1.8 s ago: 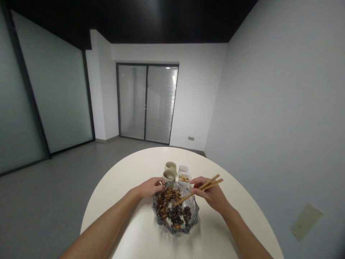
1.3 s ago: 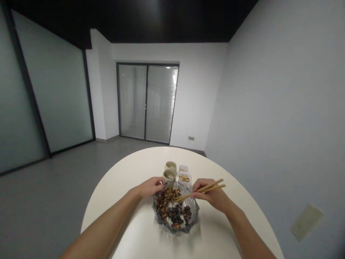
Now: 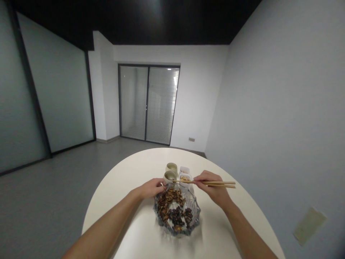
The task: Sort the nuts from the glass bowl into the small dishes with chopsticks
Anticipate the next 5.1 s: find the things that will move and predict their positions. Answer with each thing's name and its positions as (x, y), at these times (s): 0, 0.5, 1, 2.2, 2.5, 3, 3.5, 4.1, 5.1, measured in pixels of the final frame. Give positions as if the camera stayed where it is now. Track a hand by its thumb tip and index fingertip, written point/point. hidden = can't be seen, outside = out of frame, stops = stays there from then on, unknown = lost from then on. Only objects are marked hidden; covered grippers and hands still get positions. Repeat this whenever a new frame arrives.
pair of wooden chopsticks: (205, 183) (194, 169) (204, 177) (207, 188) (206, 189) (206, 189) (207, 191) (208, 191) (204, 168)
small brown seed: (175, 181) (176, 166) hidden hidden hidden hidden hidden hidden hidden
small brown seed: hidden hidden hidden hidden hidden hidden hidden (183, 204) (177, 166)
right hand: (194, 180)/(194, 181) (185, 166)/(184, 167) (197, 172)/(196, 176) (199, 184)/(199, 187) (198, 187)/(198, 188) (198, 187)/(198, 189) (198, 190)/(199, 192) (199, 186)/(205, 199) (197, 162)/(197, 171)

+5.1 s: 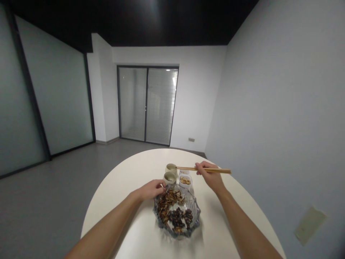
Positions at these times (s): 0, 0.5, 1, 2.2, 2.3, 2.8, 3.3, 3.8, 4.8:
pair of wooden chopsticks: (203, 169) (194, 170) (203, 181) (197, 200) (196, 200) (198, 197) (198, 190) (198, 196) (215, 179)
light tan nut: (178, 231) (178, 231) (178, 231) (177, 231) (176, 230) (174, 227) (169, 212) (171, 218) (185, 179)
right hand: (196, 163)/(197, 172) (187, 165)/(186, 171) (203, 168)/(196, 183) (193, 182)/(191, 200) (192, 183)/(190, 200) (195, 180)/(192, 195) (194, 179)/(192, 190) (193, 191)/(194, 199) (206, 172)/(204, 179)

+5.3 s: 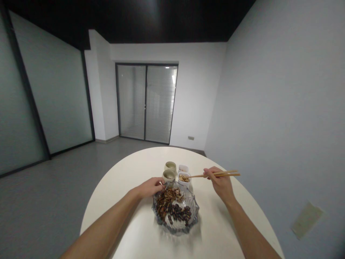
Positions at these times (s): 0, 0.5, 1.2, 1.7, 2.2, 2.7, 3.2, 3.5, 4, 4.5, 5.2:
pair of wooden chopsticks: (212, 175) (202, 185) (194, 192) (195, 189) (194, 190) (195, 190) (204, 187) stops
right hand: (204, 168)/(204, 175) (194, 177)/(195, 186) (186, 186)/(189, 194) (189, 184)/(191, 191) (188, 185)/(190, 192) (188, 186)/(191, 192) (198, 179)/(199, 185) (195, 181)/(197, 186) (197, 179)/(197, 184) (197, 178)/(197, 182) (195, 177)/(195, 182)

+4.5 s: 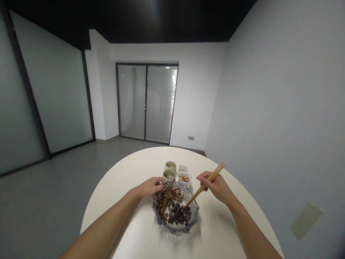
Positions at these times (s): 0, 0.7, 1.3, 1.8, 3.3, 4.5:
left hand: (166, 188)/(164, 190) (166, 188)/(166, 190) (166, 188)/(166, 189) (166, 188)/(165, 189) (167, 186)/(164, 188) (168, 173)/(166, 174)
right hand: (197, 177)/(197, 182) (196, 177)/(196, 182) (198, 175)/(199, 186) (197, 176)/(203, 187) (202, 172)/(205, 183) (200, 173)/(204, 183)

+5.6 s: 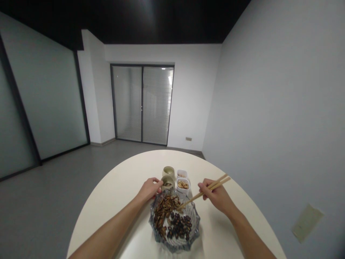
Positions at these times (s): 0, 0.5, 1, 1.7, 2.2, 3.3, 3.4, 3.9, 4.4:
pair of wooden chopsticks: (203, 194) (200, 195) (202, 192) (192, 183) (195, 196) (200, 195) (203, 195) (199, 193) (198, 192)
small striped seed: hidden hidden (172, 201) (168, 185) hidden hidden hidden hidden hidden
small striped seed: hidden hidden hidden hidden hidden (167, 199) (170, 196) (170, 189) hidden
right hand: (198, 183)/(202, 195) (193, 189)/(199, 200) (196, 185)/(199, 196) (186, 178)/(188, 186) (191, 189)/(192, 199) (195, 189)/(196, 200) (196, 188)/(196, 199) (193, 186)/(192, 195) (191, 186)/(191, 194)

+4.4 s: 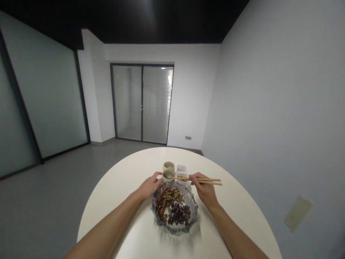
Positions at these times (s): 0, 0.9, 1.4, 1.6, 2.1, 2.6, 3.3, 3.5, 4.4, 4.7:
pair of wooden chopsticks: (197, 180) (198, 189) (198, 191) (201, 186) (198, 186) (199, 187) (198, 186) (199, 186) (196, 165) (189, 162)
small brown seed: hidden hidden hidden hidden hidden hidden hidden (177, 202) (174, 167) (172, 166)
right hand: (190, 174)/(190, 182) (195, 175)/(195, 188) (195, 177)/(195, 190) (198, 175)/(196, 187) (194, 177)/(194, 187) (194, 177)/(196, 188) (193, 179)/(194, 186) (193, 179)/(194, 187) (190, 160)/(190, 165) (182, 158)/(182, 163)

